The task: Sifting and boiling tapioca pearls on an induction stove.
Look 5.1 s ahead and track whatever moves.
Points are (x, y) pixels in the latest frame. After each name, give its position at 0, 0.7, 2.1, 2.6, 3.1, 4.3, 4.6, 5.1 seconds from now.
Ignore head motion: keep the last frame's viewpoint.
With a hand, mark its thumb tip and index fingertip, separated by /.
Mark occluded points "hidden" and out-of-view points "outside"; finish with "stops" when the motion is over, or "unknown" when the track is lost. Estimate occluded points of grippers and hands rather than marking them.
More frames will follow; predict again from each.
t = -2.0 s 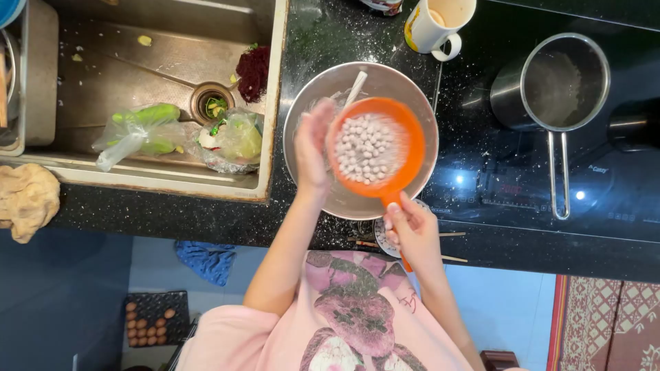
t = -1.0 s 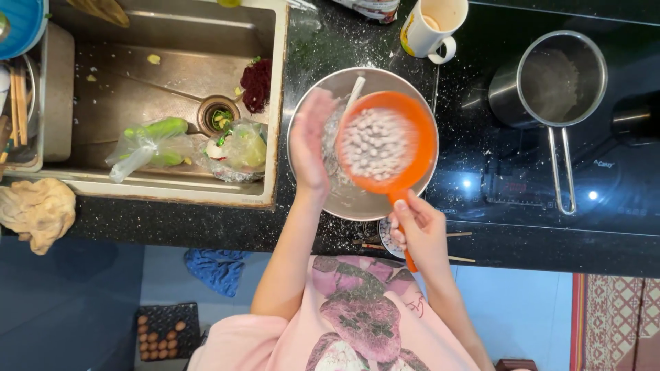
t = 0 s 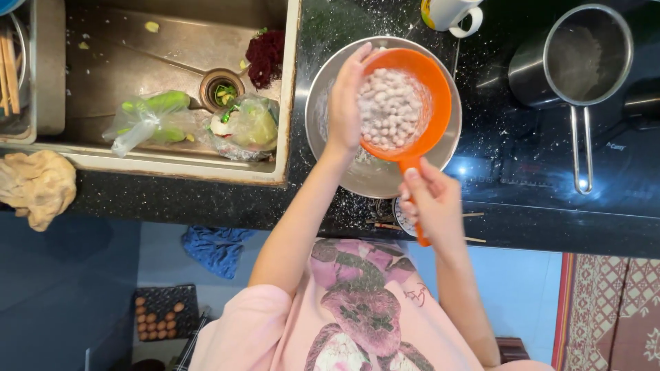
orange plastic sieve with tapioca pearls: (400, 106) (383, 103) (415, 113) (421, 113) (418, 118) (440, 103) (402, 107) (387, 89)
left hand: (355, 66)/(369, 46) (313, 66)/(337, 45) (322, 83)/(352, 73) (354, 93)/(364, 78) (382, 132)/(397, 121) (397, 108)/(381, 69) (384, 149)/(385, 147) (358, 120)/(360, 102)
right hand: (409, 172)/(405, 179) (381, 172)/(376, 171) (410, 185)/(407, 177) (434, 179)/(426, 176) (432, 185)/(428, 168) (449, 173)/(435, 161) (396, 184)/(389, 168) (421, 196)/(444, 167)

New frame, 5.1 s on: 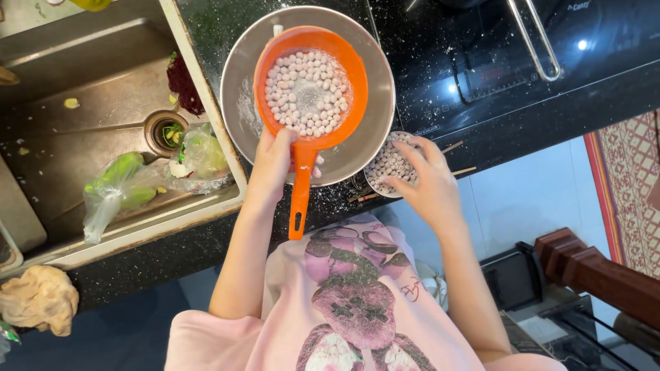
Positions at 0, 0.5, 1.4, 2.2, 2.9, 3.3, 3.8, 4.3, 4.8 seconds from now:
orange plastic sieve with tapioca pearls: (310, 90) (317, 97) (327, 93) (338, 99) (334, 99) stops
left hand: (293, 133)/(293, 111) (294, 135)/(298, 115) (298, 129)/(305, 110) (308, 133)/(315, 115) (304, 133)/(310, 112) (305, 133)/(313, 116) (307, 133)/(314, 111) (306, 130)/(313, 118) (302, 128)/(309, 115)
right hand: (386, 178)/(397, 142) (386, 163)/(391, 149) (391, 104)/(386, 80) (372, 168)/(386, 144) (382, 161)/(387, 148) (405, 158)/(403, 147) (364, 110)/(344, 93) (369, 180)/(381, 144) (384, 163)/(387, 153)

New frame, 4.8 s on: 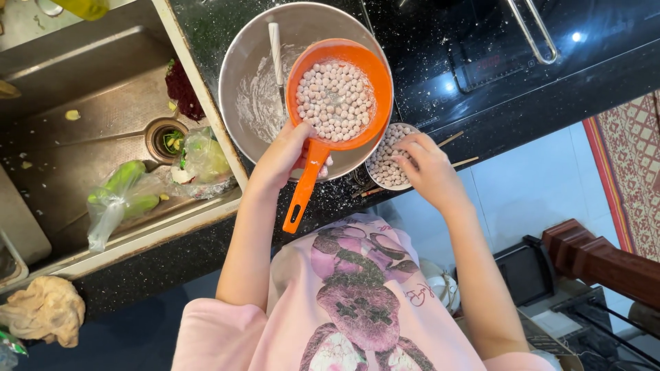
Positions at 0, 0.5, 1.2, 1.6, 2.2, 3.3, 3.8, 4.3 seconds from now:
orange plastic sieve with tapioca pearls: (339, 96) (344, 99) (342, 72) (327, 106) (342, 108) (357, 111) (424, 98) (374, 111)
left hand: (311, 127)/(316, 115) (316, 133)/(320, 111) (326, 115)/(320, 110) (249, 117)/(261, 84) (253, 124)/(260, 92) (271, 123)/(274, 90) (363, 101)/(361, 66) (310, 135)/(318, 94)
right hand: (395, 157)/(396, 147) (372, 114)/(369, 99) (374, 160)/(361, 161) (386, 174)/(374, 176) (401, 169)/(390, 170) (420, 174)/(406, 171) (484, 164)/(465, 162) (441, 164)/(423, 165)

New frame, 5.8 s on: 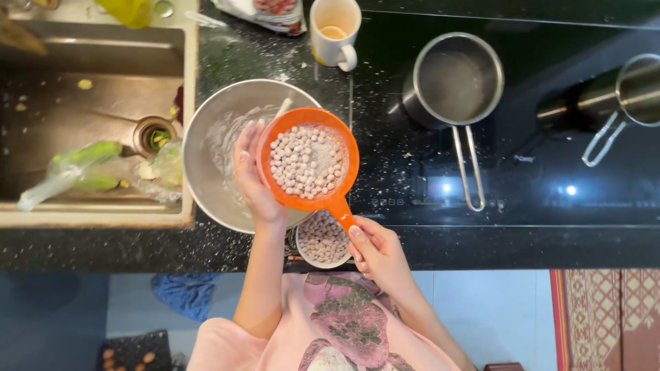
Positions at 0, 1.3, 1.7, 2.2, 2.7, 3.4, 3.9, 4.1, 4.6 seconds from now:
orange plastic sieve with tapioca pearls: (308, 160) (342, 153) (335, 153) (279, 157) (281, 149) (278, 147) (276, 150) (280, 145) (328, 111)
left hand: (242, 153)/(253, 125) (281, 139)/(295, 117) (272, 143)/(284, 119) (207, 155)/(231, 126) (183, 162)/(197, 134) (188, 152)/(202, 129) (215, 150)/(225, 127) (208, 145)/(227, 122) (229, 155)/(229, 139)
right hand: (355, 230)/(343, 219) (378, 229)/(365, 215) (375, 228)/(362, 215) (328, 221)/(316, 216) (324, 214)/(313, 204) (325, 210)/(317, 193) (318, 217)/(311, 201) (325, 207)/(319, 189) (364, 192)/(357, 175)

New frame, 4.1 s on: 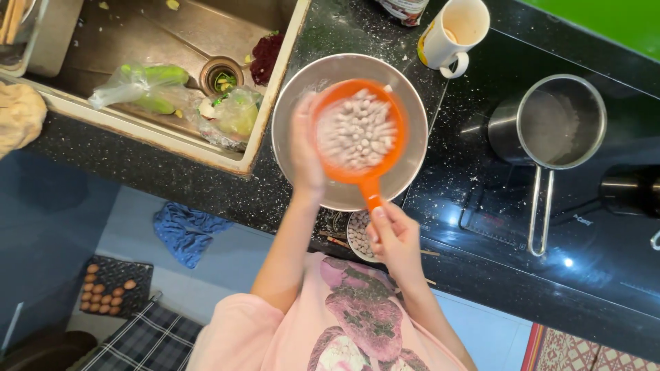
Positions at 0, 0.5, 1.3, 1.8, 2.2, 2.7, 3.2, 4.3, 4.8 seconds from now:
orange plastic sieve with tapioca pearls: (358, 133) (422, 114) (401, 125) (386, 128) (386, 122) (373, 108) (359, 106) (373, 139) (383, 148)
large steel mixing bowl: (350, 132) (350, 132) (371, 135) (381, 145) (377, 146) (359, 133) (345, 130) (380, 140) (380, 140)
left hand: (297, 111)/(316, 93) (307, 127)/(310, 110) (311, 131)/(289, 119) (329, 73)/(317, 65) (325, 77)/(321, 78) (310, 75)/(314, 59) (298, 65)/(308, 59) (312, 95)/(338, 87) (338, 107)/(371, 99)
right hand: (386, 207)/(380, 188) (434, 206)/(426, 186) (429, 199)/(420, 185) (424, 191)/(412, 184) (425, 186)/(411, 185) (408, 172)/(399, 168) (395, 168)/(385, 169) (359, 217)/(346, 209) (375, 227)/(366, 213)

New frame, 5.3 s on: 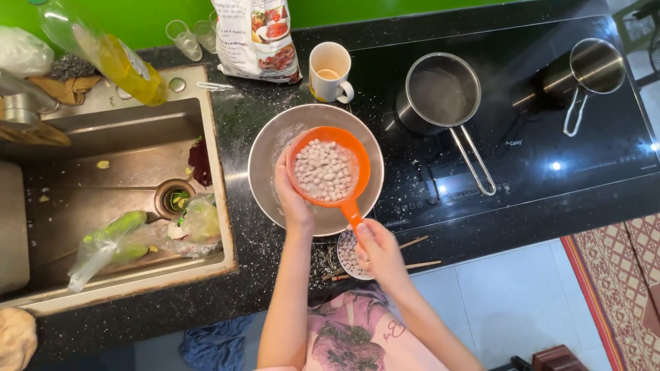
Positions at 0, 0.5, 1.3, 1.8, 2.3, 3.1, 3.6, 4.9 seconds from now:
orange plastic sieve with tapioca pearls: (328, 167) (328, 167) (320, 168) (345, 161) (333, 162) (321, 155) (306, 158) (334, 163)
left hand: (282, 168)/(291, 150) (272, 172)/(287, 143) (258, 164)/(267, 138) (267, 162)/(273, 140) (262, 168)/(273, 146) (260, 155)/(279, 135) (255, 157)/(268, 133) (283, 159)/(290, 137)
right hand: (358, 227)/(348, 232) (348, 233)/(339, 231) (337, 236)/(328, 234) (362, 231)/(351, 231) (360, 227)/(349, 230) (341, 222)/(330, 224) (321, 229)/(311, 229) (355, 228)/(346, 228)

